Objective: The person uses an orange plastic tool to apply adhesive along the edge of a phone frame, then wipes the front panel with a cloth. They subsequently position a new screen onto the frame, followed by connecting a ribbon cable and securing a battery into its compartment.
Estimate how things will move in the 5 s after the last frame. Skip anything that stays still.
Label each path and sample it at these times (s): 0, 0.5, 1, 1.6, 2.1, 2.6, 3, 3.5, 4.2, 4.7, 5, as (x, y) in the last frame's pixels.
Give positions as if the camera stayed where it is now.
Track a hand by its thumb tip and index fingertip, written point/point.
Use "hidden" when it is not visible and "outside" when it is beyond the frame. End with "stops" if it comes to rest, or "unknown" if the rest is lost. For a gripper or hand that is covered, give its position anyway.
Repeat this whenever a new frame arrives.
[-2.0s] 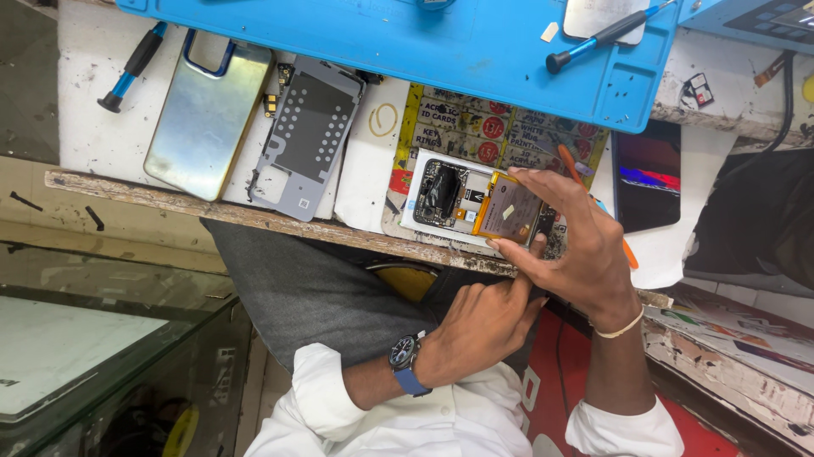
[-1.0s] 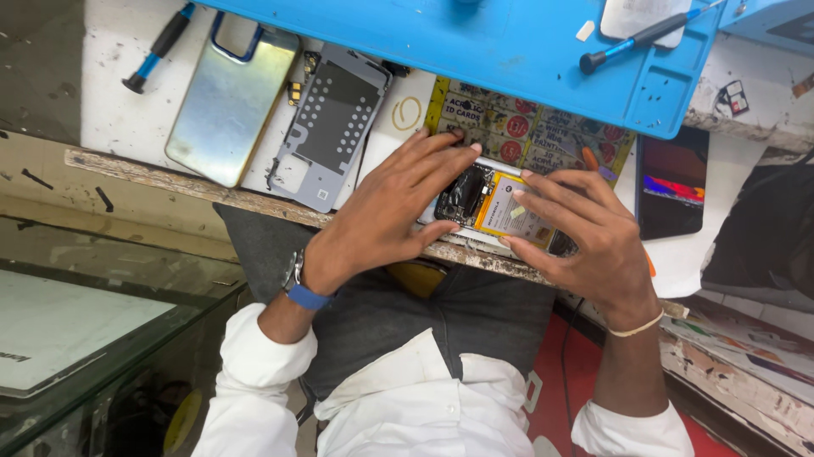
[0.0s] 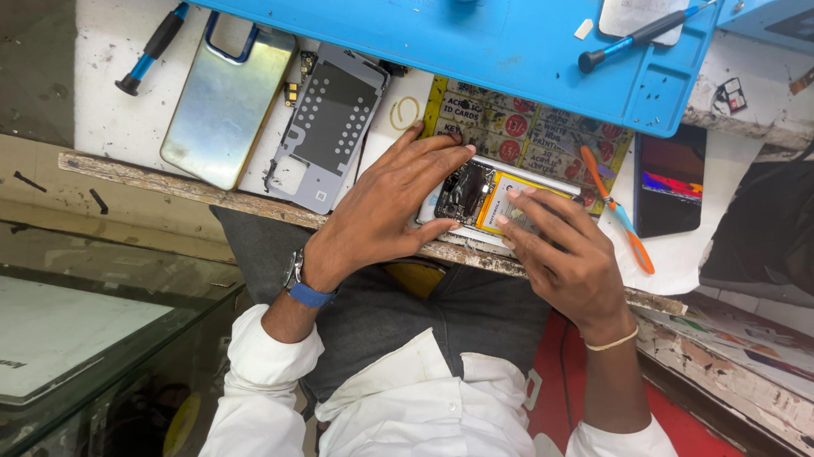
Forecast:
left hand: (459, 229)/(473, 146) (455, 230)/(475, 152) (473, 235)/(475, 201) (466, 231)/(487, 203) (465, 233)/(493, 204) (468, 233)/(493, 205) (468, 232)/(493, 204) (464, 237)/(490, 209) (462, 238)/(486, 207) (465, 237)/(482, 200) (465, 238)/(482, 190)
right hand: (506, 244)/(499, 221) (496, 246)/(498, 220) (494, 197)/(501, 182) (499, 172)/(502, 159) (540, 254)/(549, 234) (508, 243)/(502, 217) (510, 242)/(502, 219) (507, 184)/(506, 171) (494, 198)/(489, 183) (499, 200)/(491, 181) (510, 207)/(489, 182)

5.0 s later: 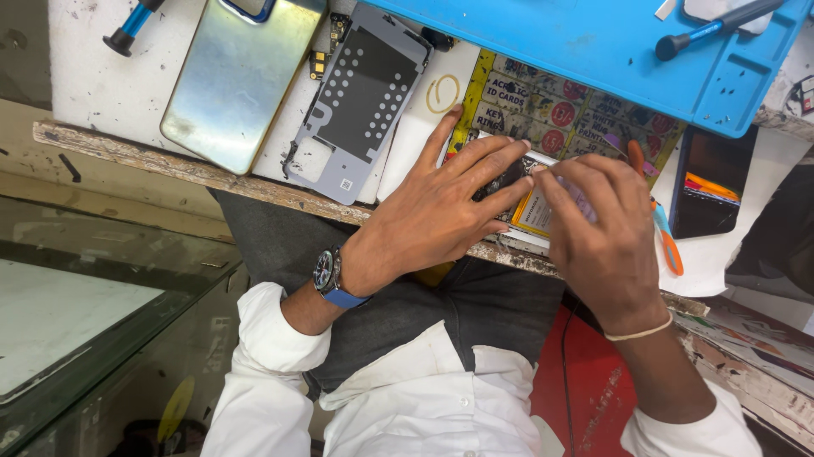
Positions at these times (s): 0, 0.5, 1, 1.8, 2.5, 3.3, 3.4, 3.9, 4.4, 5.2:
opened smartphone body: (538, 202) (542, 198) (541, 200) (550, 205) (556, 202) (547, 200) stops
yellow-edged phone battery: (556, 209) (561, 205) (561, 207) (572, 212) (577, 209) (568, 206) (565, 207) stops
left hand: (504, 232)/(530, 181) (509, 232)/(532, 178) (513, 234)/(524, 172) (513, 236)/(532, 173) (523, 229)/(543, 170) (518, 236)/(526, 162) (518, 235)/(524, 162) (515, 237)/(522, 163) stops
right hand: (560, 202)/(540, 173) (575, 206)/(551, 169) (571, 209)/(545, 172) (576, 226)/(553, 174) (591, 213)/(553, 168) (568, 216)/(547, 174) (567, 217)/(543, 175) (553, 196)/(548, 172) (551, 203)/(540, 177) (582, 212)/(544, 176)

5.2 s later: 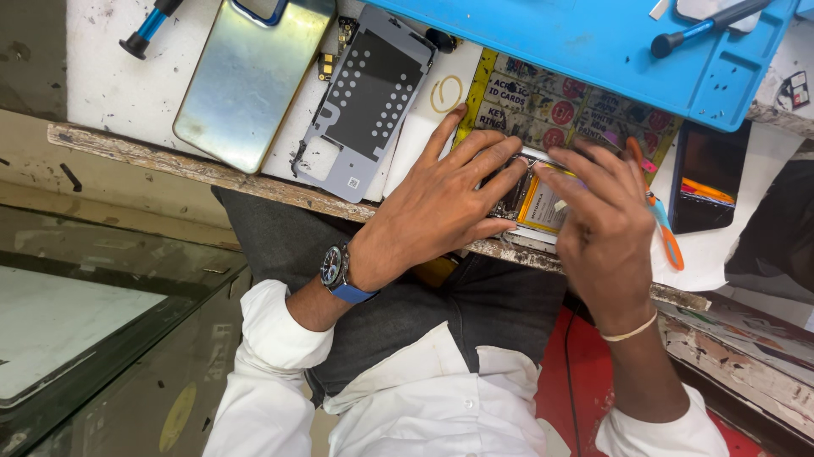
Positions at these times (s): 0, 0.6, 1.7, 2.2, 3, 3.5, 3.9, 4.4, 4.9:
opened smartphone body: (539, 198) (542, 198) (542, 193) (538, 195) (544, 196) (540, 196) (540, 198) (542, 198) (561, 195)
yellow-edged phone battery: (558, 204) (563, 203) (565, 197) (560, 197) (563, 201) (562, 201) (561, 202) (564, 203) (578, 201)
left hand: (510, 233)/(519, 159) (513, 232)/(525, 164) (514, 228)/(529, 168) (512, 229)/(525, 166) (515, 230)/(529, 167) (512, 227)/(527, 163) (515, 228)/(527, 166) (511, 233)/(528, 161) (525, 243)/(549, 180)
right hand: (576, 204)/(539, 169) (553, 206)/(543, 170) (548, 174)/(551, 157) (548, 167)/(547, 156) (552, 187)/(544, 175) (550, 194)/(540, 174) (535, 192)/(539, 177) (605, 198)/(572, 170) (582, 233)/(602, 197)

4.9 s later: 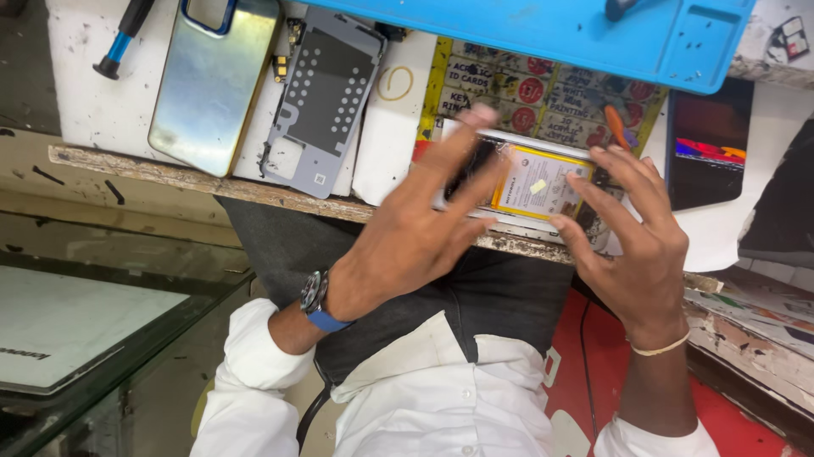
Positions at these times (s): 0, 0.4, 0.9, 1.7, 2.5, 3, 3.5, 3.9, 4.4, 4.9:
opened smartphone body: (524, 179) (531, 185) (526, 190) (519, 195) (524, 192) (521, 199) (513, 201) stops
yellow-edged phone battery: (542, 184) (549, 189) (543, 195) (537, 198) (543, 196) (543, 203) hidden hidden hidden hidden
left hand: (486, 231)/(501, 163) (482, 222)/(521, 178) (474, 212)/(503, 175) (472, 213)/(510, 190) (474, 208)/(517, 183) (480, 209)/(514, 187) (481, 205)/(500, 184) (482, 210)/(489, 187) (484, 210)/(484, 194) (485, 209)/(483, 193)
right hand: (557, 218)/(571, 178) (549, 231)/(563, 185) (545, 235)/(559, 189) (560, 233)/(591, 198) (564, 234)/(586, 220) (578, 232)/(591, 219) (543, 204)/(538, 184) (516, 199)/(506, 176) (528, 198)/(516, 178) (529, 196)/(516, 180)

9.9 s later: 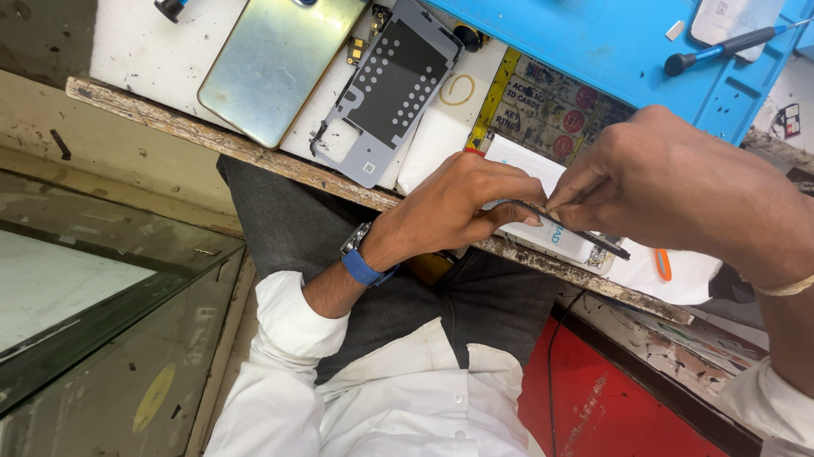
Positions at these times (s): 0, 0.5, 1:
opened smartphone body: (551, 217) (553, 207) (567, 208)
left hand: (534, 223)/(533, 209) (538, 215)/(544, 196) (566, 196)/(562, 159)
right hand: (571, 217)/(560, 201) (577, 220)/(567, 187) (600, 201)/(601, 174)

